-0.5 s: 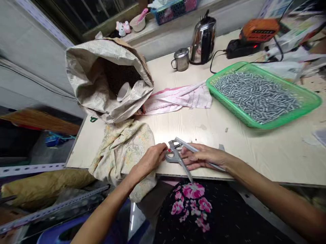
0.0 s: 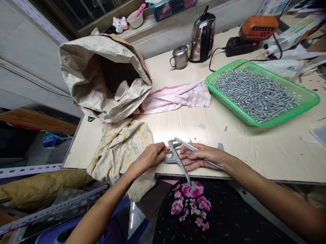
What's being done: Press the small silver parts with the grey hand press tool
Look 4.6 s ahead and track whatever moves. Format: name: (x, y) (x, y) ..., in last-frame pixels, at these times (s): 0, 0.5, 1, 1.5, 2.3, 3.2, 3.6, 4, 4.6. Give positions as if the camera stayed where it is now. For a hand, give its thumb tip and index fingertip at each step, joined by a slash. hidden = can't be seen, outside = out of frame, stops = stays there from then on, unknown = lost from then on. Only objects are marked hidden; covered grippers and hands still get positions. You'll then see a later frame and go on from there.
grey hand press tool: (178, 153) (178, 153) (177, 151) (180, 150) (176, 143) (181, 133) (207, 144) (266, 142) (319, 140)
left hand: (165, 152)/(165, 155) (166, 151)/(166, 154) (164, 147)/(165, 151) (166, 147)/(166, 150) (191, 148)/(157, 131) (194, 141)/(159, 125) (177, 137)/(177, 131) (204, 132)/(206, 129) (223, 125)/(222, 126)
right hand: (187, 158)/(183, 154) (187, 155)/(182, 151) (191, 151)/(184, 150) (189, 150)/(186, 149) (176, 158)/(177, 149) (173, 143)/(173, 148) (213, 160)/(202, 150) (265, 160)/(257, 149) (309, 157)/(306, 148)

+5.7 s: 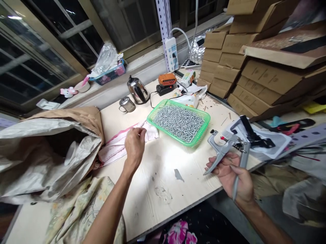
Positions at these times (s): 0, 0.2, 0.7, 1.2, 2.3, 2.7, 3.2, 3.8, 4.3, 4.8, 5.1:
grey hand press tool: (232, 146) (228, 147) (226, 149) (211, 154) (137, 213) (134, 219) (132, 221) (132, 219) (133, 216) (137, 212) (133, 212)
left hand: (144, 130)/(146, 132) (145, 138)/(147, 138) (143, 142)/(146, 142) (113, 151)/(116, 145) (102, 214)/(106, 211) (128, 215)/(132, 214) (126, 218)/(129, 218) (125, 216)/(128, 220) (127, 214)/(130, 219) (130, 210)/(133, 210) (125, 209)/(130, 211)
right hand: (228, 165)/(227, 156) (225, 164)/(225, 156) (223, 165)/(222, 156) (212, 172)/(210, 163) (148, 234)/(149, 220) (150, 238)/(150, 218) (148, 237)/(148, 218) (148, 234)/(144, 220) (149, 228)/(145, 214) (151, 221)/(147, 210) (150, 219)/(145, 209)

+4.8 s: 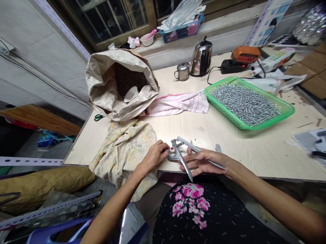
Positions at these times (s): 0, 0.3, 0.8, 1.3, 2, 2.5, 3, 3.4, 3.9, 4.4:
grey hand press tool: (181, 151) (179, 150) (178, 148) (179, 148) (182, 146) (178, 141) (175, 138) (179, 144) (184, 146) (185, 149)
left hand: (169, 150)/(170, 152) (167, 148)/(169, 150) (166, 147)/(167, 151) (168, 147)/(168, 151) (171, 146)/(172, 147) (187, 145)/(163, 135) (187, 144)/(172, 140) (166, 142)/(167, 142) (137, 147)/(140, 147) (142, 147)/(144, 147)
right hand: (196, 161)/(189, 154) (196, 159)/(188, 153) (197, 155)/(188, 152) (193, 155)/(186, 151) (183, 162)/(178, 154) (171, 154)/(169, 151) (168, 147)/(169, 148) (180, 154)/(176, 149) (193, 158)/(192, 152) (195, 162)/(195, 157)

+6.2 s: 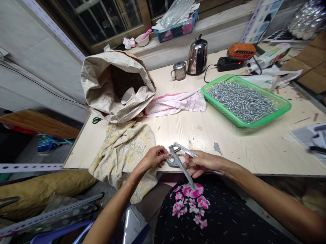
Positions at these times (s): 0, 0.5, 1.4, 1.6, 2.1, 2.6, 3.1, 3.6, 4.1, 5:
grey hand press tool: (179, 156) (179, 152) (179, 149) (179, 148) (177, 145) (178, 145) (178, 145) (176, 143) (177, 144) (179, 151)
left hand: (169, 156)/(168, 156) (168, 155)/(168, 155) (169, 156)/(170, 157) (169, 155)/(170, 155) (171, 156)/(171, 157) (172, 152)/(171, 155) (178, 168)/(185, 164) (174, 158)/(175, 159) (173, 152)/(169, 156) (176, 160)/(171, 162)
right hand: (189, 167)/(188, 162) (188, 149)/(189, 146) (185, 142)/(185, 143) (183, 141)/(183, 142) (187, 147)/(187, 150) (188, 146)/(188, 148) (186, 130)/(185, 133) (182, 126)/(182, 130) (184, 126)/(183, 129) (192, 131)/(191, 136)

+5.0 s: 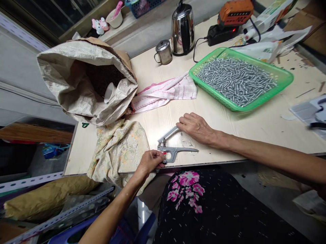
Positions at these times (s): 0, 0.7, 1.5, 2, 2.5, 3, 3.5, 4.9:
grey hand press tool: (171, 146) (172, 151) (171, 152) (171, 152) (173, 149) (171, 141) (170, 142) (192, 127)
left hand: (169, 156)/(164, 158) (164, 160)/(163, 162) (163, 159)/(164, 162) (161, 158)/(162, 162) (174, 156)/(167, 138) (171, 143)/(169, 141) (169, 137)/(165, 121) (156, 145)/(160, 143)
right hand: (181, 124)/(182, 128) (185, 131)/(183, 134) (185, 156)/(179, 135) (184, 155)/(180, 138) (180, 152)/(173, 141) (178, 138)/(179, 141) (181, 143)/(176, 134) (203, 138)/(202, 137)

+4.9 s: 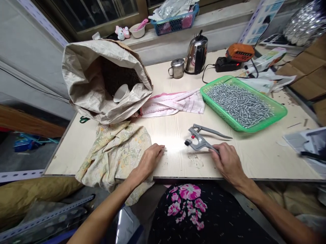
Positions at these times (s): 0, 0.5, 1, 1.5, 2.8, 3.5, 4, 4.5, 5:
grey hand press tool: (200, 139) (205, 139) (204, 138) (191, 149) (175, 146) stops
left hand: (162, 152)/(165, 151) (164, 149)/(167, 152) (241, 83)/(250, 57) (132, 144)/(134, 145) (169, 155)/(169, 157) (167, 156)/(168, 159) (169, 156)/(170, 159) (173, 157)/(169, 161) (173, 156)/(170, 160)
right hand: (211, 151)/(209, 150) (214, 150)/(212, 149) (213, 147)/(211, 148) (203, 158)/(202, 156) (188, 150)/(188, 150) stops

